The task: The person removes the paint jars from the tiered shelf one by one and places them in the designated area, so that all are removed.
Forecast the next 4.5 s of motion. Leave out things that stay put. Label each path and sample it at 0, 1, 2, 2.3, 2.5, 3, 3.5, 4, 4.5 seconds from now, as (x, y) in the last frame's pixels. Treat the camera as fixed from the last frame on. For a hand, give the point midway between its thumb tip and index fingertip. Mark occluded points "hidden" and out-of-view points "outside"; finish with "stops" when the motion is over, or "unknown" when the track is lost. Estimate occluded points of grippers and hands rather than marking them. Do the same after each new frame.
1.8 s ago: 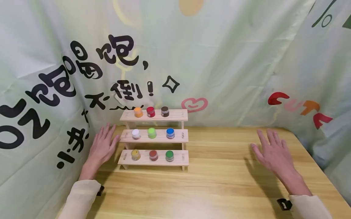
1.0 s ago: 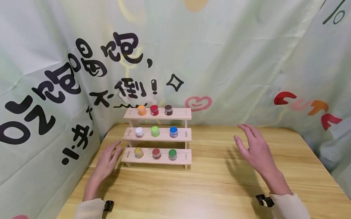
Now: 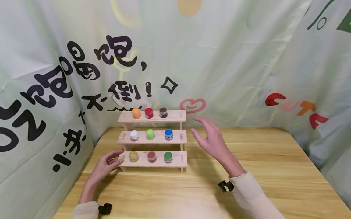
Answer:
dark brown paint jar: (163, 113) (163, 113) (163, 112) (164, 112) (167, 112) (176, 114) (187, 120) (195, 124) (198, 128)
right hand: (196, 125) (174, 112) (167, 111) (167, 110) (170, 110) (179, 113) (191, 119) (200, 123) (203, 128)

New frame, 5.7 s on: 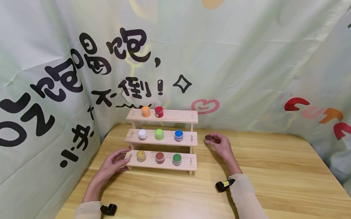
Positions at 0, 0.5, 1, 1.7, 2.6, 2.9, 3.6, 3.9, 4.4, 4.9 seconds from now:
right hand: (212, 138) (212, 139) (215, 135) (213, 127) (186, 113) (177, 110) (165, 111) (163, 112) (163, 111) (167, 110)

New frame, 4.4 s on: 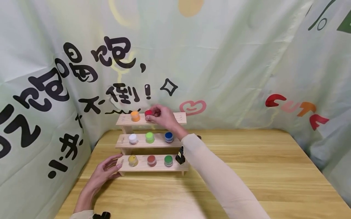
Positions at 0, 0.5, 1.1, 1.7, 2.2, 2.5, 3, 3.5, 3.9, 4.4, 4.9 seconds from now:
red paint jar: (149, 115) (153, 114) (161, 114) (173, 119) (184, 122) (189, 124) (201, 126) (208, 128) (211, 131) (211, 135) (212, 138)
right hand: (152, 114) (156, 113) (164, 114) (176, 118) (187, 122) (193, 123) (205, 126) (213, 127) (215, 130) (216, 135) (217, 137)

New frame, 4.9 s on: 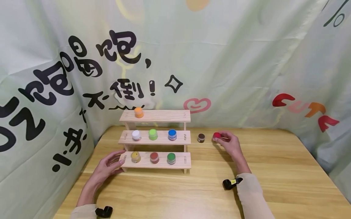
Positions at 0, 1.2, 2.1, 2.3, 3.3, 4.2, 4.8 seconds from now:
right hand: (221, 136) (222, 136) (218, 125) (212, 125) (159, 109) (142, 110) (141, 111)

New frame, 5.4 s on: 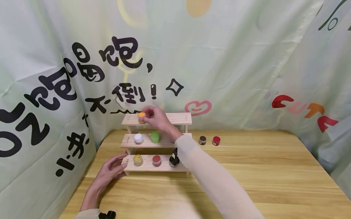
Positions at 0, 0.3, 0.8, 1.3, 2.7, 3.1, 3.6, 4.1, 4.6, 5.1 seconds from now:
orange paint jar: (142, 117) (145, 117) (154, 120) (168, 126) (221, 130) (229, 132) (231, 136) (231, 140) stops
right hand: (145, 116) (148, 117) (157, 120) (171, 125) (223, 129) (231, 131) (234, 136) (235, 138) (237, 136) (234, 129)

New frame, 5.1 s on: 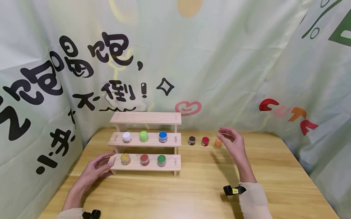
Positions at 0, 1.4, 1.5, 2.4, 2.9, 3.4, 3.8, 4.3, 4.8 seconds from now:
blue paint jar: (163, 137) (163, 137) (163, 137) (163, 137) (163, 137) (164, 137) (165, 137) (172, 138) (177, 140)
right hand: (223, 131) (187, 129) (186, 129) (170, 136) (167, 136) (167, 136) (167, 137) (175, 138) (180, 141)

